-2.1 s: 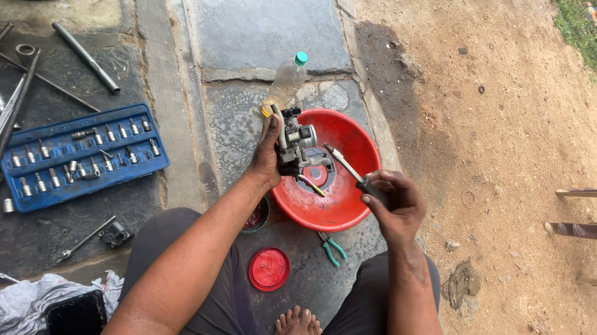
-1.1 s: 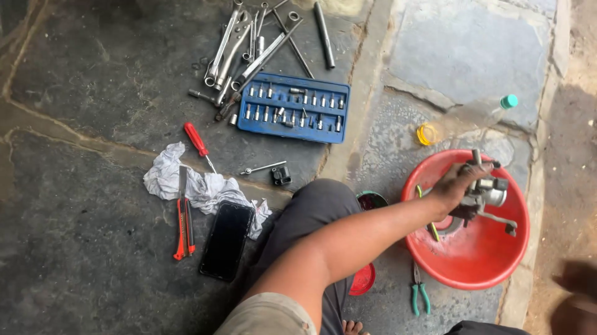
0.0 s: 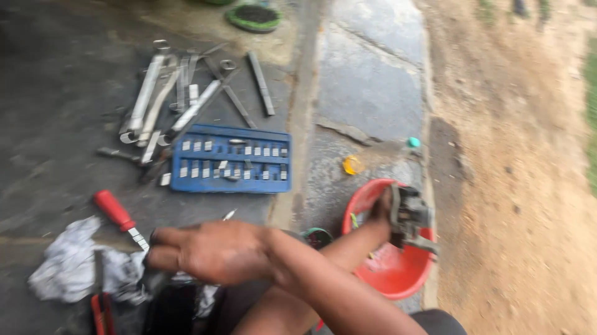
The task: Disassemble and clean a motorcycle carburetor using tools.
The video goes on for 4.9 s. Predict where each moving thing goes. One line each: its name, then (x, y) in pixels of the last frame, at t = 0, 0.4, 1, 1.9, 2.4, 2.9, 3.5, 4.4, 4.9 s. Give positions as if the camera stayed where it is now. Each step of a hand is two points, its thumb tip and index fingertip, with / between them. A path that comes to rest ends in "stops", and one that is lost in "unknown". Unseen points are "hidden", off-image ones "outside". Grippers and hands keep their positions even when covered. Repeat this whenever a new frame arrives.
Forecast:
metal carburetor with hose and black sensor: (409, 217) (383, 221) (386, 269) (370, 265) (373, 268) (377, 270) (375, 269) (378, 260) (380, 247)
black-handled bit screwdriver: hidden (491, 243) (443, 233) (397, 239) (396, 243) (408, 246) (405, 248) (419, 242) (413, 229)
small steel sliding T-bar: (227, 218) (320, 233) (422, 250) (436, 234) (438, 238) (425, 247) (428, 245) (432, 243) (449, 244)
left hand: (390, 187)/(409, 196) (381, 182)/(404, 197) (380, 217)/(409, 243) (386, 230)/(398, 246) (386, 232)/(399, 255) (390, 235)/(401, 259) (388, 240)/(395, 258) (393, 228)/(396, 244) (398, 216)/(400, 226)
right hand: (181, 270)/(156, 265) (468, 241)/(477, 234) (429, 240)/(437, 223) (429, 250)/(438, 218) (436, 242)/(440, 234) (426, 250)/(429, 237) (423, 252)/(420, 242) (432, 249)/(431, 239) (449, 240)/(446, 238)

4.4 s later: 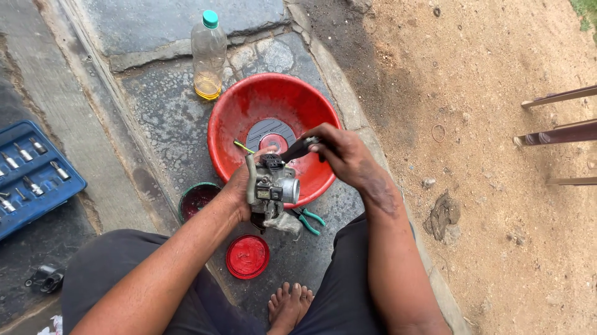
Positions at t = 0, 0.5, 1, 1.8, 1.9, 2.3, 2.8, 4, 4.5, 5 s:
metal carburetor with hose and black sensor: (272, 190) (260, 180) (260, 178) (220, 135) (218, 132) (212, 126) (209, 125) (198, 120) (198, 115) (165, 109)
black-handled bit screwdriver: (295, 151) (285, 139) (282, 146) (299, 142) (292, 149) (278, 147) (274, 145) (263, 162) stops
small steel sliding T-bar: (313, 141) (335, 129) (335, 139) (366, 159) (357, 169) (336, 171) (330, 168) (304, 208) (311, 211) (307, 207)
left hand: (270, 149)/(285, 161) (255, 138)/(275, 142) (254, 141)/(274, 140) (183, 103)/(209, 111) (187, 103)/(205, 107) (197, 103)/(199, 103) (202, 105)/(201, 103) (218, 112)/(193, 97) (216, 111)/(193, 95) (138, 85)/(138, 80)
right hand: (311, 150)/(306, 139) (325, 128)/(325, 126) (321, 134)/(307, 132) (319, 162)/(315, 140) (313, 168)/(307, 146) (298, 168)/(291, 143) (293, 165)/(288, 142) (276, 198)/(267, 156) (277, 209)/(269, 159) (277, 200)/(266, 154)

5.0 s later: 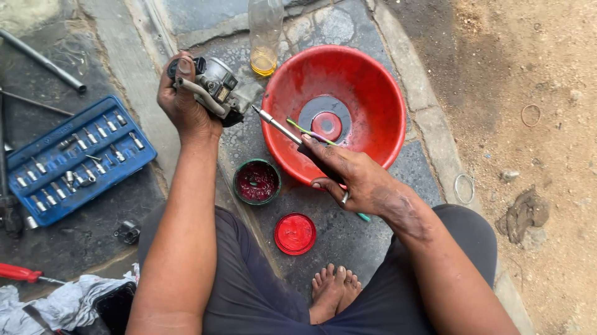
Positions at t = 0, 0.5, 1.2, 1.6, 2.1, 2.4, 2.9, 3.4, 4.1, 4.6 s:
metal carburetor with hose and black sensor: (211, 86) (222, 90) (224, 94) (223, 98) (227, 98) (226, 98) (222, 92) (187, 73) (268, 94) (295, 108)
black-handled bit screwdriver: (301, 144) (290, 142) (287, 143) (286, 145) (286, 152) (284, 153) (285, 154) (272, 185) (397, 109) (363, 65)
small steel sliding T-bar: (345, 196) (335, 190) (332, 191) (328, 199) (328, 201) (326, 208) (332, 203) (326, 220) (418, 180) (363, 134)
left hand: (185, 61)/(187, 55) (190, 71)/(200, 62) (193, 76)/(201, 63) (193, 85)/(206, 74) (199, 84)/(210, 75) (197, 90)/(209, 77) (199, 82)/(208, 69) (117, 67)/(161, 47) (305, 129)/(261, 63) (324, 151)/(291, 90)
right hand: (314, 185)/(306, 137) (304, 182)/(292, 134) (302, 184)/(290, 138) (311, 185)/(290, 143) (297, 196)/(289, 144) (296, 201)/(287, 146) (294, 200)/(289, 148) (298, 233)/(278, 179) (406, 167)/(409, 103) (367, 107)/(377, 62)

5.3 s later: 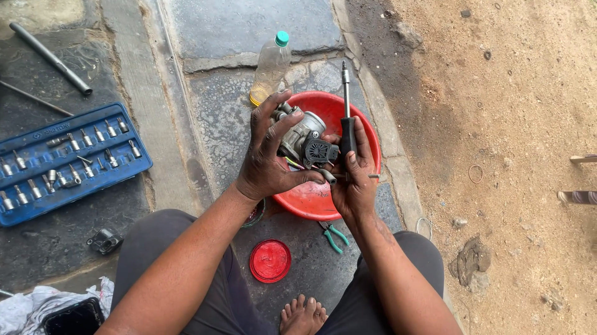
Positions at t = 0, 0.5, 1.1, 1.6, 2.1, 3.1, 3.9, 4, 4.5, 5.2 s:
metal carburetor with hose and black sensor: (304, 140) (307, 141) (305, 136) (307, 138) (310, 140) (307, 138) (305, 135) (303, 134) (298, 124) (300, 139)
small steel sliding T-bar: (354, 176) (348, 175) (350, 172) (353, 171) (357, 171) (355, 170) (354, 172) (352, 173) (340, 183) (359, 192)
left hand: (325, 184)/(301, 116) (315, 179)/(303, 107) (305, 171)/(307, 117) (313, 162)/(310, 123) (313, 162)/(309, 124) (311, 158)/(300, 124) (308, 161)/(301, 124) (310, 166)/(307, 122) (321, 180)/(291, 101) (323, 180)/(303, 122)
right hand: (351, 152)/(357, 119) (349, 149)/(352, 124) (351, 147)/(353, 119) (354, 145)/(356, 115) (357, 147)/(359, 114) (356, 146)/(358, 114) (354, 146)/(355, 117) (353, 147)/(354, 120) (344, 156)/(346, 124) (326, 174)/(328, 150)

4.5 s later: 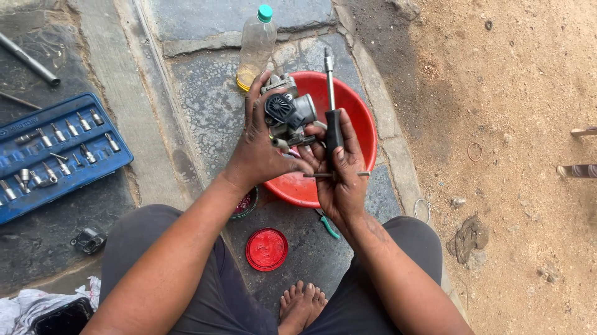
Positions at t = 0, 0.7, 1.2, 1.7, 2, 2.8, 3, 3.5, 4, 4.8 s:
metal carburetor with hose and black sensor: (289, 113) (292, 129) (292, 128) (289, 125) (276, 115) (272, 141) (295, 159) (302, 147) (297, 158) (129, 313)
black-handled bit screwdriver: (332, 112) (336, 109) (329, 112) (320, 110) (349, 99) (371, 102) (337, 105) (357, 107) (358, 112) (261, 268)
small steel sliding T-bar: (336, 175) (356, 184) (344, 185) (341, 175) (364, 165) (377, 167) (348, 156) (355, 155) (385, 180) (338, 261)
left hand: (315, 173)/(281, 87) (317, 173)/(294, 111) (315, 172)/(293, 110) (312, 163)/(286, 100) (288, 135)/(269, 87) (256, 159)/(278, 92) (278, 162)/(302, 109) (298, 153)/(291, 129) (302, 190)/(295, 126) outside/(127, 279)
right hand: (339, 147)/(341, 111) (321, 166)/(322, 140) (307, 175)/(312, 148) (302, 172)/(307, 132) (334, 151)/(342, 112) (350, 144)/(358, 110) (322, 143)/(316, 126) (325, 141)/(330, 125) (349, 162)/(373, 118) (301, 278)/(283, 256)

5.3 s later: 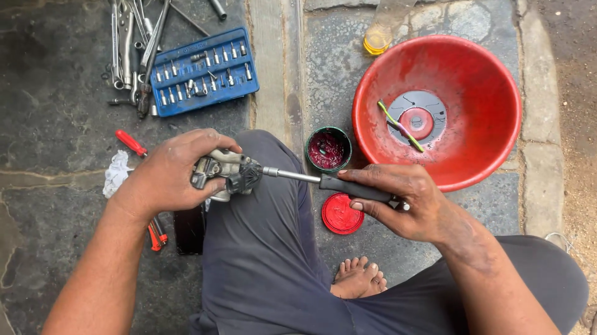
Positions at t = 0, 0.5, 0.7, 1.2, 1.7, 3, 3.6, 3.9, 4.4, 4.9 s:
black-handled bit screwdriver: (323, 181) (315, 173) (313, 174) (316, 175) (317, 173) (318, 186) (316, 187) (315, 186) (314, 190) (316, 195)
small steel sliding T-bar: (402, 205) (392, 194) (389, 190) (382, 211) (392, 180) (391, 192) (390, 190) (389, 191) (384, 215) (390, 199)
right hand: (355, 208)/(344, 174) (346, 199)/(336, 166) (343, 198)/(336, 166) (350, 201)/(327, 167) (363, 195)/(326, 170) (348, 204)/(335, 178) (345, 203)/(334, 178) (344, 204)/(333, 180) (345, 214)/(322, 184) (349, 203)/(325, 193)

